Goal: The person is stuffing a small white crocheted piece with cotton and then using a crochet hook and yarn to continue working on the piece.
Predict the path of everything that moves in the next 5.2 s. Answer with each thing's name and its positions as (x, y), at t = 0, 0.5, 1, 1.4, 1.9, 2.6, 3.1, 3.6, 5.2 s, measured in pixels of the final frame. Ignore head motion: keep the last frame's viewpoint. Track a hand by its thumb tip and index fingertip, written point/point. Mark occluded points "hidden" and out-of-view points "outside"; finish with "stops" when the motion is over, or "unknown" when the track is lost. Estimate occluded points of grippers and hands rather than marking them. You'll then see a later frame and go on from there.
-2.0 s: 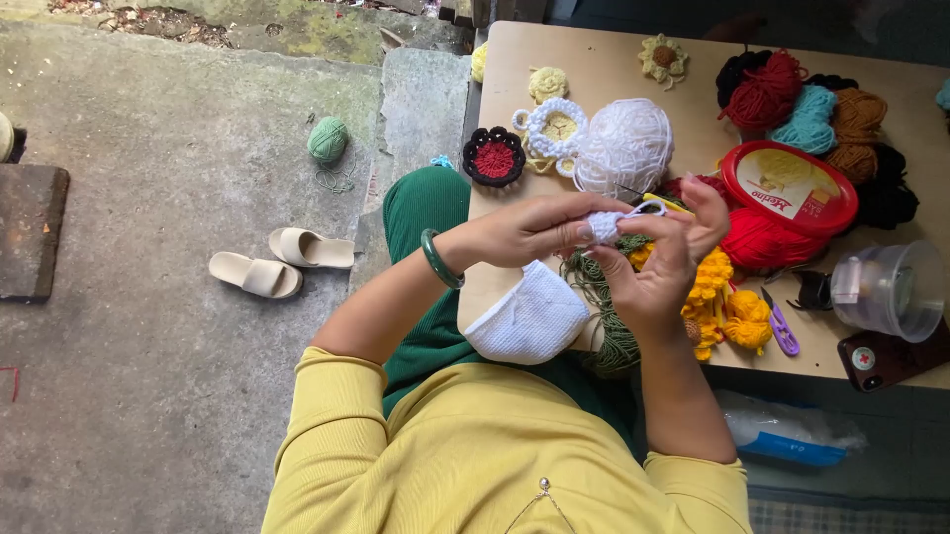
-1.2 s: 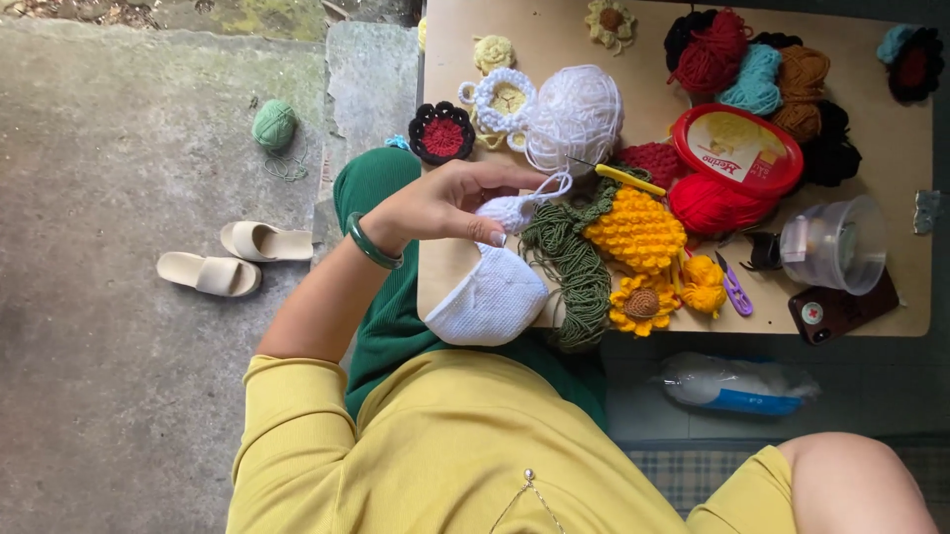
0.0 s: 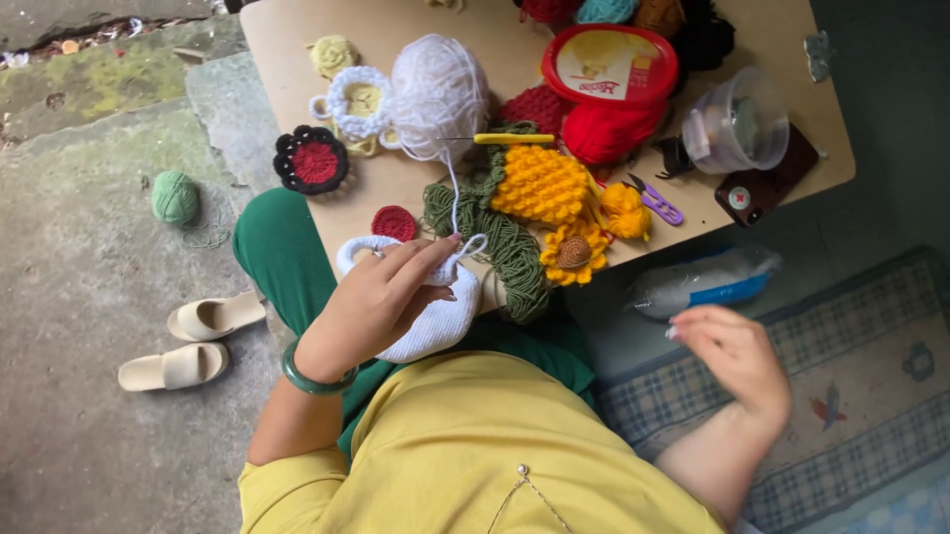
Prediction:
white crocheted piece with long tube: (433, 304) (456, 295) (456, 287) (456, 283) (455, 264) (441, 258) (417, 267) stops
blue and clear bag of cotton: (704, 283) (704, 283) (704, 283) (704, 283) (704, 283) (708, 281) (710, 309) (639, 124) (428, 127)
left hand: (449, 287)/(454, 237) (449, 269)/(453, 237) (460, 265)/(454, 229) (447, 261)/(454, 229) (445, 238)/(449, 208) (436, 292)/(449, 245) (550, 342)/(569, 284) (637, 130)/(616, 56) (311, 48)/outside
right hand: (681, 333)/(670, 335) (711, 274)/(757, 244) (558, 332)/(578, 318) (572, 311)/(576, 314) (634, 284)/(660, 271) (671, 319)/(681, 268) (702, 317)/(748, 281) (822, 272)/(863, 219) (627, 183)/(617, 162)

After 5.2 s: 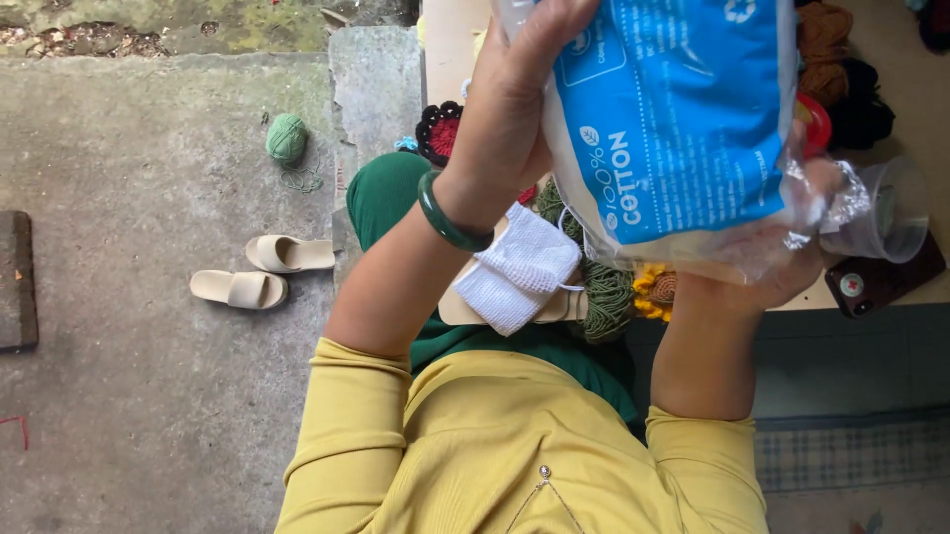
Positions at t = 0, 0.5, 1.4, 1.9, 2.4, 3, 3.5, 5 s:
white crocheted piece with long tube: (517, 267) (517, 267) (517, 267) (517, 267) (517, 267) (517, 267) (534, 250) (518, 270)
blue and clear bag of cotton: (668, 119) (557, 86) (670, 150) outside (670, 340) stops
white cotton tuft: hidden (795, 289) hidden hidden (775, 368) (620, 267) (573, 346) (598, 203)
left hand: (573, 27)/outside (482, 21)/outside (584, 69)/(592, 31) (866, 365)/(833, 266) (760, 344)/(769, 332) (617, 273)/(610, 224) (537, 287)/(547, 251) (577, 226)/(582, 185)
right hand: (799, 226)/(804, 202) (783, 300)/(822, 282) (799, 258)/(789, 288) unknown

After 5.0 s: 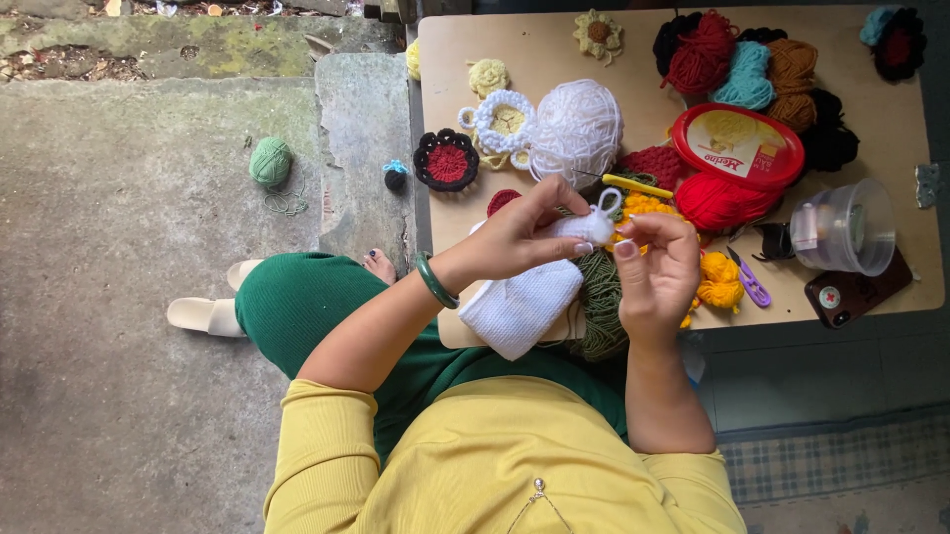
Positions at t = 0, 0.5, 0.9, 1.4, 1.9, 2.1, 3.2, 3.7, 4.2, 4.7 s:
white crocheted piece with long tube: (527, 294) (526, 294) (527, 293) (529, 296) (527, 293) (527, 292) (525, 296) (524, 298) (548, 293) (585, 301)
blue and clear bag of cotton: (692, 360) (692, 360) (692, 360) (692, 360) (692, 360) (692, 360) (692, 360) (692, 360) (692, 360) (714, 416)
left hand: (583, 251)/(586, 211) (581, 242)/(584, 212) (582, 246)/(587, 214) (581, 219)/(594, 209) (577, 218)/(584, 204) (572, 210)/(581, 195) (585, 232)/(588, 203) (576, 253)/(580, 220) (566, 251)/(579, 219) (540, 335)/(600, 274)
right hand: (617, 239)/(631, 220) (597, 230)/(605, 224) (559, 248)/(579, 232) (571, 241)/(605, 226) (571, 240)/(593, 223) (571, 244)/(604, 217) (569, 258)/(593, 220) (587, 259)/(610, 240) (868, 345)/outside (680, 393)/(756, 400)

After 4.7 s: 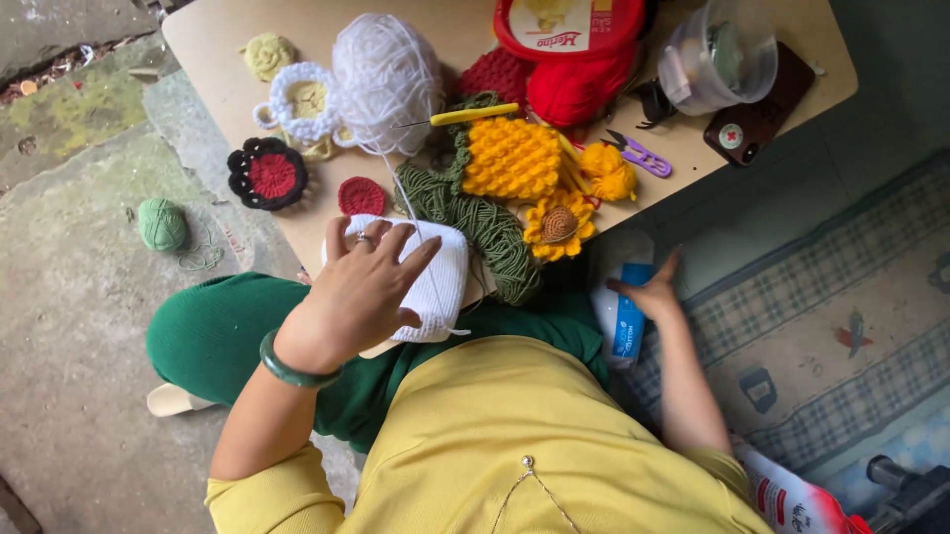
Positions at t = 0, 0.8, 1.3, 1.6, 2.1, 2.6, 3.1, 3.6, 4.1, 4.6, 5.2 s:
white crocheted piece with long tube: (423, 279) (359, 319) (359, 319) (359, 319) (359, 319) (359, 319) (359, 319) (359, 319) (359, 319) (359, 319) (360, 292)
blue and clear bag of cotton: (625, 301) (681, 113) (380, 55) (347, 124) (390, 134) (487, 115) (432, 104) (452, 110) (382, 35) (688, 299) (479, 407)
white cotton tuft: hidden hidden hidden hidden hidden hidden hidden hidden (623, 296) (825, 283) hidden
left hand: (417, 323)/(436, 236) (645, 216)/(531, 18) (323, 21)/outside (325, 46)/(358, 35) (400, 69)/outside (504, 50)/outside (417, 20)/outside (443, 35)/outside outside (710, 313)/(690, 219) (424, 338)/(424, 303)
right hand: (610, 278)/(683, 245) (776, 269)/(912, 126) (618, 208)/(611, 185) (567, 236)/(537, 215) (562, 177)/(571, 184) (644, 240)/(643, 257) (608, 241)/(601, 232) (594, 216)/(588, 228) (636, 303)/(638, 299) (825, 293)/(813, 281) (561, 274)/(549, 250)

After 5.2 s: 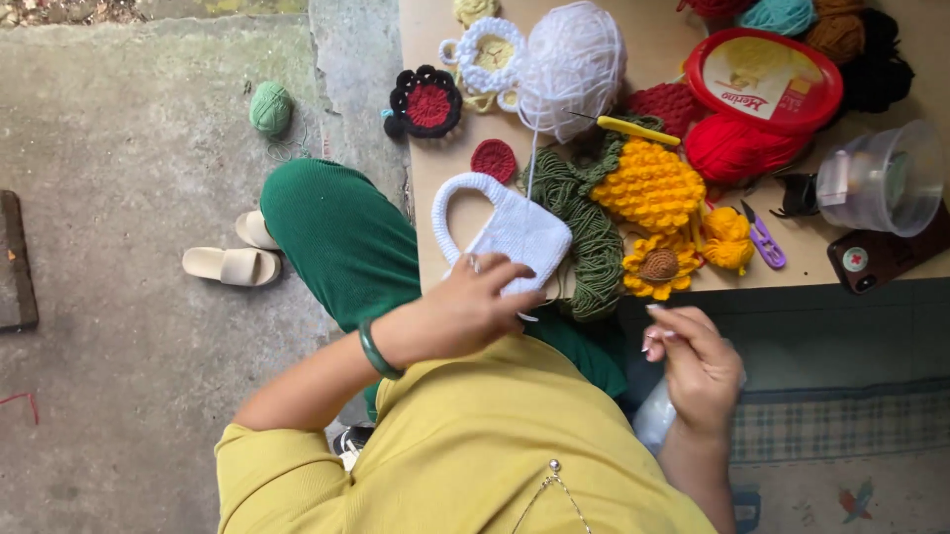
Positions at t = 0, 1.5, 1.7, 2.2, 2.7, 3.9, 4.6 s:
white crocheted piece with long tube: (512, 245) (467, 263) (467, 262) (464, 263) (464, 268) (468, 269) (472, 268)
left hand: (513, 315)/(537, 285) (563, 200)/(578, 169) (566, 196)/(579, 171) (559, 199)/(574, 175) (545, 225)/(565, 170) (564, 233)/(566, 181) (561, 211)/(567, 164)
right hand: (665, 329)/(668, 302) (582, 222)/(631, 184) (598, 201)/(617, 194) (546, 208)/(588, 200) (556, 222)/(600, 217) (601, 211)/(604, 205) (564, 213)/(591, 189)

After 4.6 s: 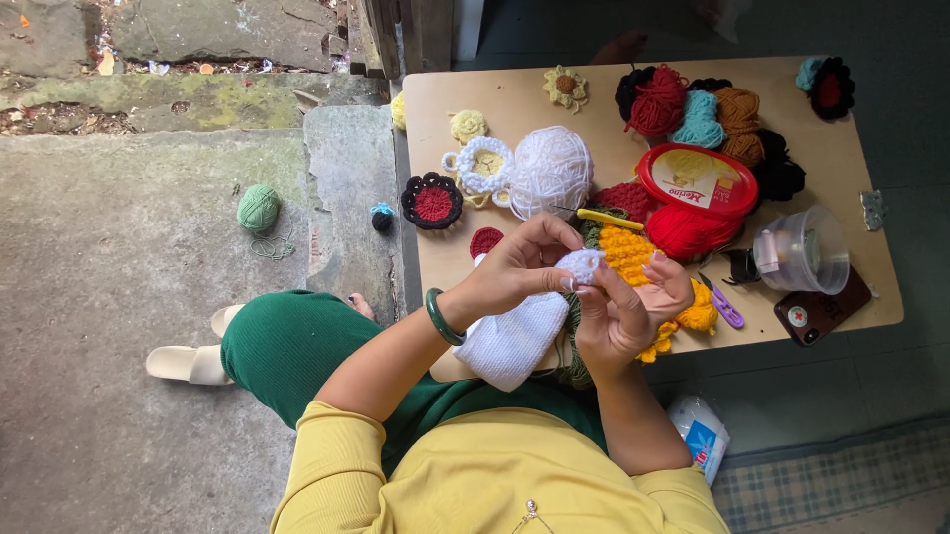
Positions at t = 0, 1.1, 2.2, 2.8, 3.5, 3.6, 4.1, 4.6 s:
left hand: (575, 282)/(575, 243) (534, 239)/(556, 219) (544, 256)/(532, 262) (539, 252)/(531, 259) (522, 253)/(538, 232) (521, 248)/(541, 222) (543, 228)/(524, 180) (532, 223)/(507, 170)
right hand: (581, 282)/(602, 262) (567, 255)/(583, 217) (589, 286)/(586, 283) (590, 295)/(587, 296) (609, 275)/(646, 240) (596, 280)/(631, 243) (494, 420)/(492, 370) (535, 374)/(515, 361)

